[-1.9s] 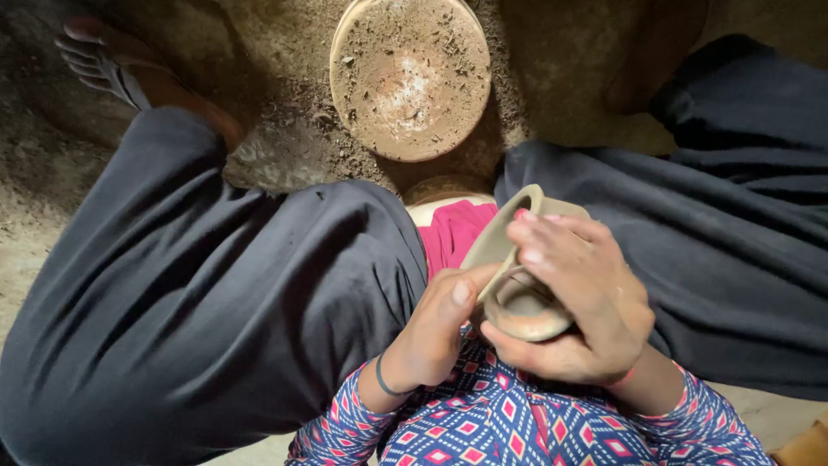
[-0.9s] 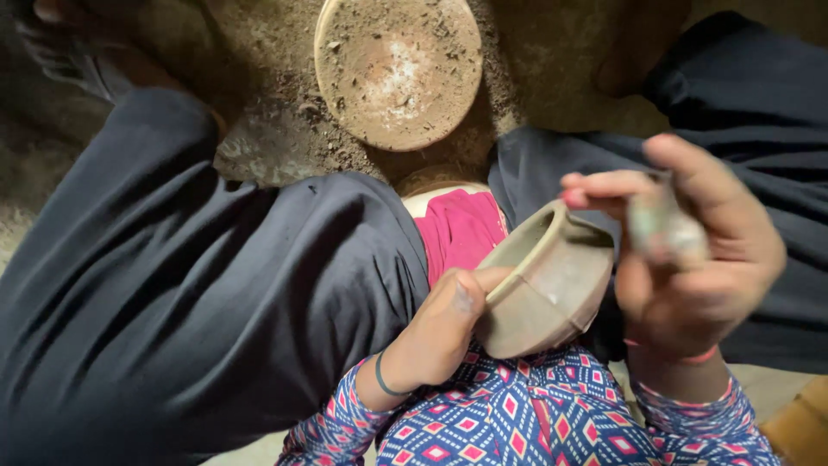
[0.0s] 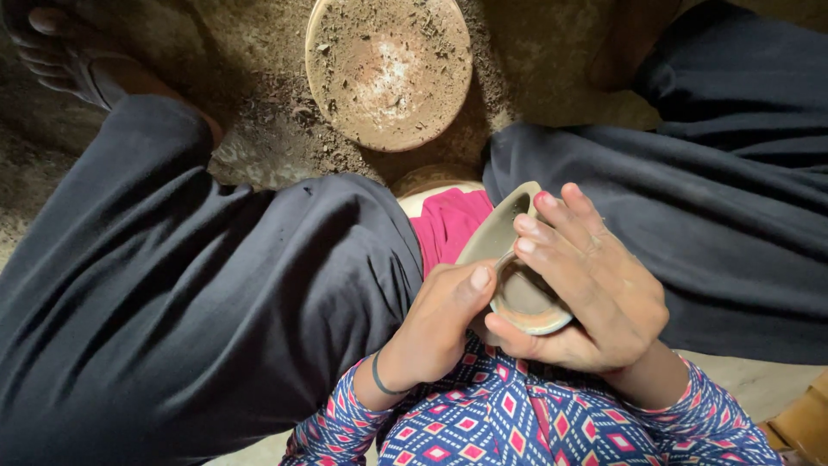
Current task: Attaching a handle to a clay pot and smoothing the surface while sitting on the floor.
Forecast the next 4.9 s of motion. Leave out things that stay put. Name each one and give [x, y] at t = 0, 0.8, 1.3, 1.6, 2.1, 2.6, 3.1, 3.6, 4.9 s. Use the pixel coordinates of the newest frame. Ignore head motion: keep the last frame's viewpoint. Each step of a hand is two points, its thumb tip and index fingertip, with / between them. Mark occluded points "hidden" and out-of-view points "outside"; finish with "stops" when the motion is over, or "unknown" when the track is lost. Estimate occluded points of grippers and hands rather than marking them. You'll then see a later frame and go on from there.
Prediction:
small clay pot: [517, 256] [529, 259] [508, 243] [519, 248] [499, 238] [510, 236] [507, 228] [541, 259] [507, 240]
metal ring scraper: [530, 293] [587, 316] [569, 296] [610, 304] [587, 291] [543, 273] [529, 369] [539, 164] [533, 282]
left hand: [481, 265]/[532, 277] [538, 346]/[539, 279] [522, 324]/[515, 257] [524, 327]/[527, 259] [495, 311]/[495, 231] [495, 286]/[500, 225] [430, 266]/[510, 226] [536, 339]/[498, 325] [483, 268]/[528, 269]
right hand: [484, 307]/[531, 230] [545, 318]/[585, 252] [534, 322]/[570, 243] [565, 326]/[610, 229] [550, 332]/[591, 236] [503, 308]/[553, 212] [500, 371]/[524, 311] [568, 151]/[517, 174] [496, 302]/[522, 220]

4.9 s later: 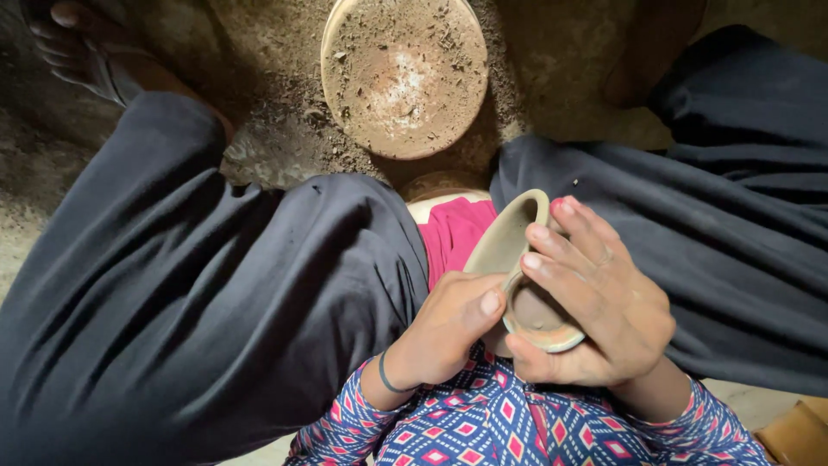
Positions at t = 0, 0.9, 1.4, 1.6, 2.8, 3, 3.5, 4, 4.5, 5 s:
small clay pot: [520, 265] [519, 253] [531, 267] [532, 269] [528, 274] [557, 304] [526, 283] [515, 285] [512, 279] [516, 269]
metal ring scraper: [545, 311] [603, 321] [606, 333] [580, 331] [650, 256] [590, 210] [559, 342] [517, 329] [521, 322] [623, 329]
left hand: [496, 294]/[536, 291] [541, 339]/[537, 278] [530, 349]/[545, 267] [526, 353]/[542, 270] [486, 342]/[516, 260] [526, 394]/[499, 354] [454, 279]/[533, 266] [477, 281]/[548, 269] [476, 276]/[528, 265] [439, 225]/[486, 212]
right hand: [507, 328]/[536, 249] [571, 356]/[613, 262] [565, 364]/[618, 262] [543, 351]/[586, 266] [607, 243]/[635, 207] [628, 207]/[550, 209] [523, 412]/[569, 278] [476, 347]/[514, 274] [486, 334]/[515, 265] [608, 385]/[635, 269]

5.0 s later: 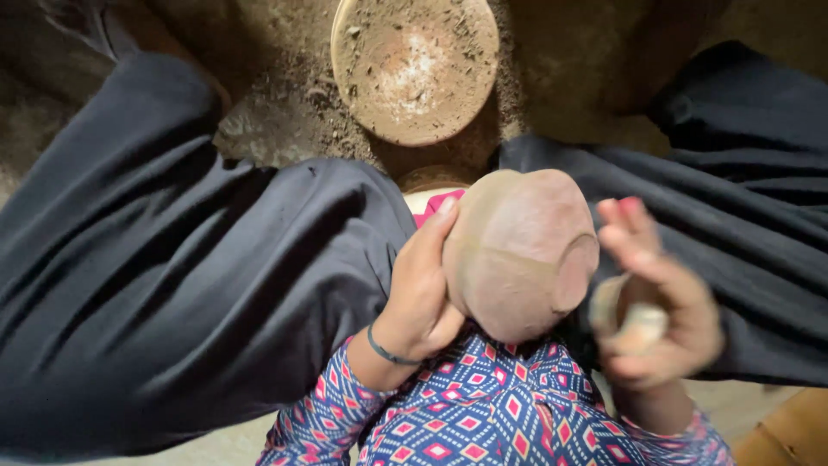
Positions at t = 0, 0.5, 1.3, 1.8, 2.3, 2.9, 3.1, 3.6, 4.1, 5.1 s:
small clay pot: [520, 255] [511, 259] [502, 255] [528, 298] [507, 298] [544, 285] [532, 273] [500, 306] [503, 303] [494, 238]
metal ring scraper: [627, 313] [578, 314] [603, 272] [615, 312] [594, 301] [629, 260] [643, 244] [604, 348] [585, 258] [576, 301]
left hand: [446, 206]/[493, 197] [424, 245]/[475, 218] [422, 262]/[467, 229] [544, 424]/[582, 329] [560, 393]/[589, 311] [560, 403]/[585, 286] [447, 268]/[499, 209] [476, 421]/[520, 340] [543, 347]/[568, 286] [414, 265]/[497, 201]
right hand: [610, 368]/[642, 255] [569, 355]/[578, 259] [628, 271]/[578, 202] [631, 356]/[597, 249] [609, 313]/[570, 231] [602, 203]/[553, 163] [660, 258]/[601, 175] [602, 404]/[617, 292] [599, 268]/[540, 189] [560, 346]/[566, 257]

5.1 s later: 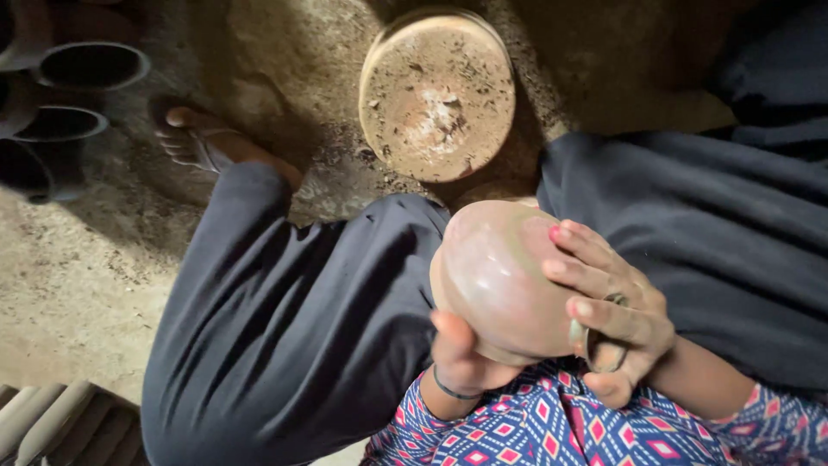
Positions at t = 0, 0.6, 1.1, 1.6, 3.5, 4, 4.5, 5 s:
small clay pot: [508, 280] [556, 288] [525, 266] [548, 284] [313, 339] [529, 281] [510, 270] [512, 294]
metal ring scraper: [598, 334] [564, 217] [605, 330] [582, 231] [364, 395] [545, 204] [595, 280] [594, 339]
left hand: [435, 317]/[515, 236] [562, 352]/[588, 336] [446, 269]/[491, 217] [570, 342]/[597, 320] [353, 393]/[359, 386] [537, 348]/[535, 312] [429, 264]/[484, 222] [482, 364]/[523, 255]
right hand: [594, 377]/[574, 295] [578, 207]/[524, 196] [580, 351]/[581, 280] [599, 241]/[552, 205] [379, 428]/[329, 379] [557, 199]/[507, 183] [604, 274]/[564, 201] [579, 366]/[559, 277]

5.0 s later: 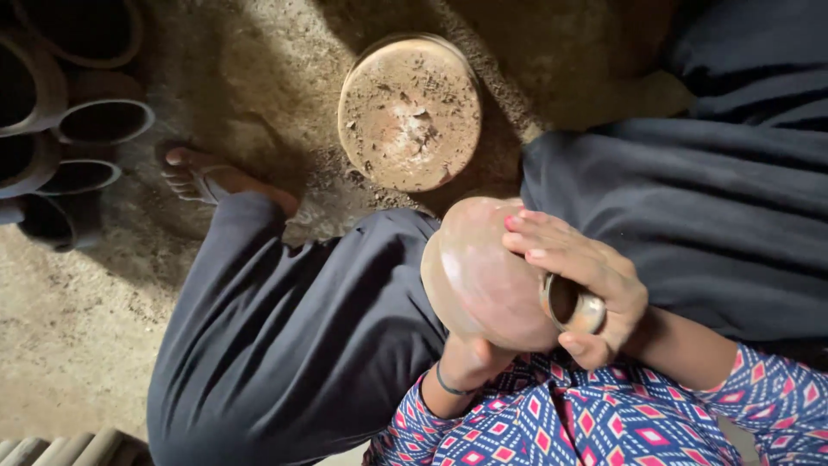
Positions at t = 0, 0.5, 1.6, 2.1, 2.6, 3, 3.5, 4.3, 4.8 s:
small clay pot: [494, 274] [487, 267] [491, 268] [486, 258] [494, 259] [501, 251] [517, 260] [539, 282] [524, 270]
metal ring scraper: [572, 306] [546, 305] [559, 301] [547, 318] [546, 318] [643, 255] [526, 403] [596, 244] [591, 341]
left hand: [471, 342]/[507, 242] [509, 346]/[535, 274] [459, 309]/[507, 239] [423, 264]/[457, 226] [426, 269]/[476, 226] [409, 262]/[466, 222] [444, 296]/[502, 237] [511, 323]/[549, 279] [495, 320]/[544, 274]
right hand: [562, 333]/[533, 251] [528, 314]/[515, 225] [547, 311]/[525, 241] [518, 339]/[534, 283] [522, 342]/[526, 274] [633, 286]/[628, 199] [522, 434]/[496, 333] [612, 272]/[560, 194] [580, 378]/[573, 288]

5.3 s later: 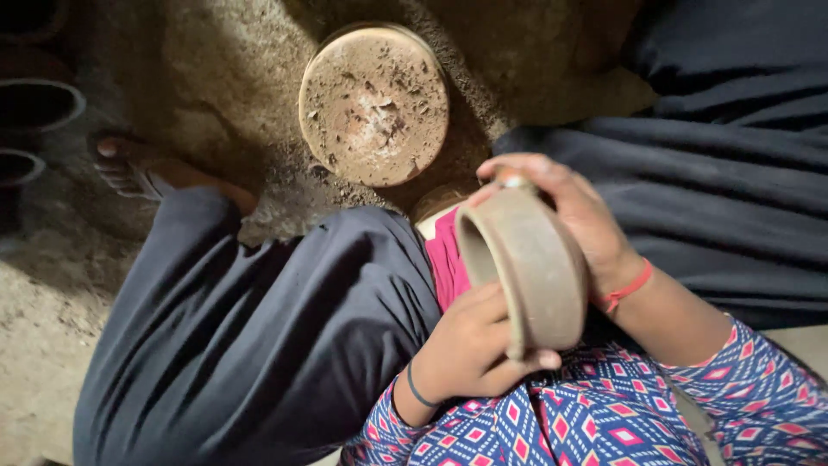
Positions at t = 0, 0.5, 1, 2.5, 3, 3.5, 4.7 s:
small clay pot: [523, 269] [463, 255] [469, 246] [491, 264] [497, 260] [504, 272] [493, 262]
metal ring scraper: [514, 183] [539, 284] [507, 256] [565, 217] [553, 186] [584, 220] [518, 291]
left hand: [553, 367]/[548, 330] [453, 253]/[491, 244] [472, 261]/[499, 274] [519, 318]/[514, 297] [495, 322]/[512, 307] [486, 323]/[510, 320] [467, 282]/[516, 302]
right hand: [535, 163]/[489, 170] [516, 322]/[519, 227] [476, 266]/[495, 202] [613, 221]/[530, 181] [560, 197]/[532, 148] [536, 253]/[526, 192] [498, 328]/[488, 247]

